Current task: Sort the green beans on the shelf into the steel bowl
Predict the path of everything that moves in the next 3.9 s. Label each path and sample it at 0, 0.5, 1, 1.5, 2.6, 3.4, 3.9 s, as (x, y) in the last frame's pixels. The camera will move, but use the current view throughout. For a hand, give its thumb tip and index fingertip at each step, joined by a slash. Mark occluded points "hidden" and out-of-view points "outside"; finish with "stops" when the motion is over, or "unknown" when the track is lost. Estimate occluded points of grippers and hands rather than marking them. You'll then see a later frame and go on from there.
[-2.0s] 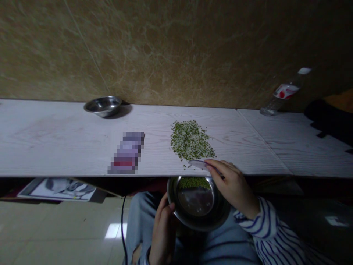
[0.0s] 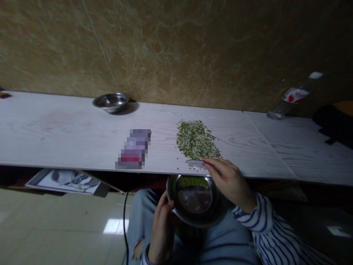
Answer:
steel bowl with green beans: (197, 199) (196, 196) (190, 195) (178, 194) (201, 201) (197, 196) (195, 193)
small translucent plastic scraper: (196, 163) (194, 164) (185, 157) (175, 171) (213, 148) (224, 148) (224, 148)
left hand: (173, 197)/(173, 183) (175, 196)/(174, 183) (168, 197)/(166, 184) (154, 197)/(156, 185) (182, 205)/(178, 192) (176, 198)/(174, 184) (174, 193)/(169, 181)
right hand: (209, 164)/(201, 161) (205, 170)/(197, 163) (195, 159)/(189, 154) (186, 171)/(179, 170) (224, 149)/(218, 144) (230, 149)/(229, 145) (229, 147)/(228, 144)

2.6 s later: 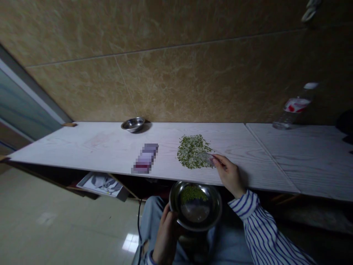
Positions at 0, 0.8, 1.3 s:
steel bowl with green beans: (195, 205) (192, 200) (191, 198)
small translucent plastic scraper: (206, 158) (217, 158) (217, 158)
left hand: (177, 206)/(177, 197) (173, 200)/(175, 189) (172, 195)/(172, 187)
right hand: (214, 159)/(211, 155) (221, 159)/(223, 155) (219, 157)/(222, 154)

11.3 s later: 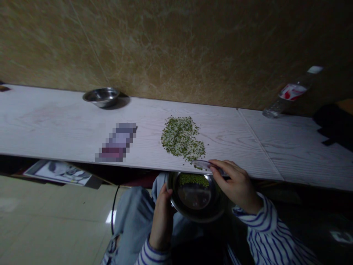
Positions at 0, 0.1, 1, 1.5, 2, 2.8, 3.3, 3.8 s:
steel bowl with green beans: (196, 196) (196, 196) (190, 193) (189, 194) (192, 195) stops
small translucent plastic scraper: (202, 165) (202, 165) (194, 163) (199, 167) (193, 152) (196, 141) (192, 153) (192, 157)
left hand: (171, 186)/(176, 177) (171, 186)/(175, 176) (164, 187)/(168, 176) (165, 187)/(168, 177) (167, 186)/(170, 173) (168, 185)/(171, 174) (169, 185)/(176, 176) (168, 186)/(174, 176)
right hand: (213, 168)/(208, 163) (212, 168)/(206, 162) (204, 166)/(198, 161) (211, 170)/(205, 164) (202, 153)/(195, 149) (203, 145)/(198, 141) (202, 153)/(196, 152) (203, 158)/(197, 156)

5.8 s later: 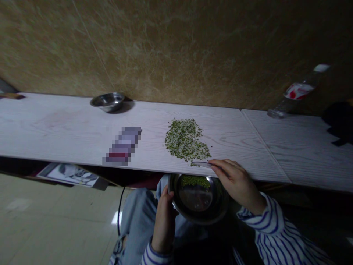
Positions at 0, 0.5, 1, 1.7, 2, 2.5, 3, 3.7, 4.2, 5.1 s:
small translucent plastic scraper: (201, 163) (196, 165) (197, 166) (192, 171) (196, 172) (200, 158) (193, 157) (192, 165) (197, 167) (195, 171)
right hand: (214, 166)/(207, 163) (208, 166)/(201, 164) (209, 168)/(202, 165) (204, 173)/(197, 170) (209, 174)/(202, 170) (211, 161)/(205, 156) (203, 160)/(196, 155) (205, 168)/(197, 163) (210, 170)/(202, 165) (208, 174)/(200, 169)

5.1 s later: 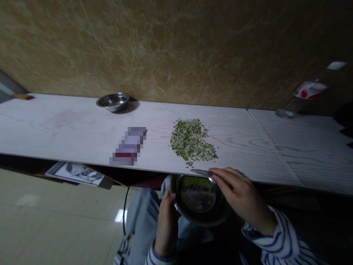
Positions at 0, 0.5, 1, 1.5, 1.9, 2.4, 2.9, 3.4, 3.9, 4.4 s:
small translucent plastic scraper: (202, 173) (199, 164) (199, 163) (198, 160) (196, 164) (195, 165) (191, 166) (188, 164) (201, 152) (198, 158)
right hand: (216, 176)/(208, 171) (211, 168)/(205, 162) (211, 165)/(204, 160) (208, 164)/(201, 158) (209, 166)/(201, 161) (207, 167)/(200, 163) (203, 169)/(195, 165) (201, 166)/(193, 161) (211, 154)/(204, 148) (208, 160)/(201, 156)

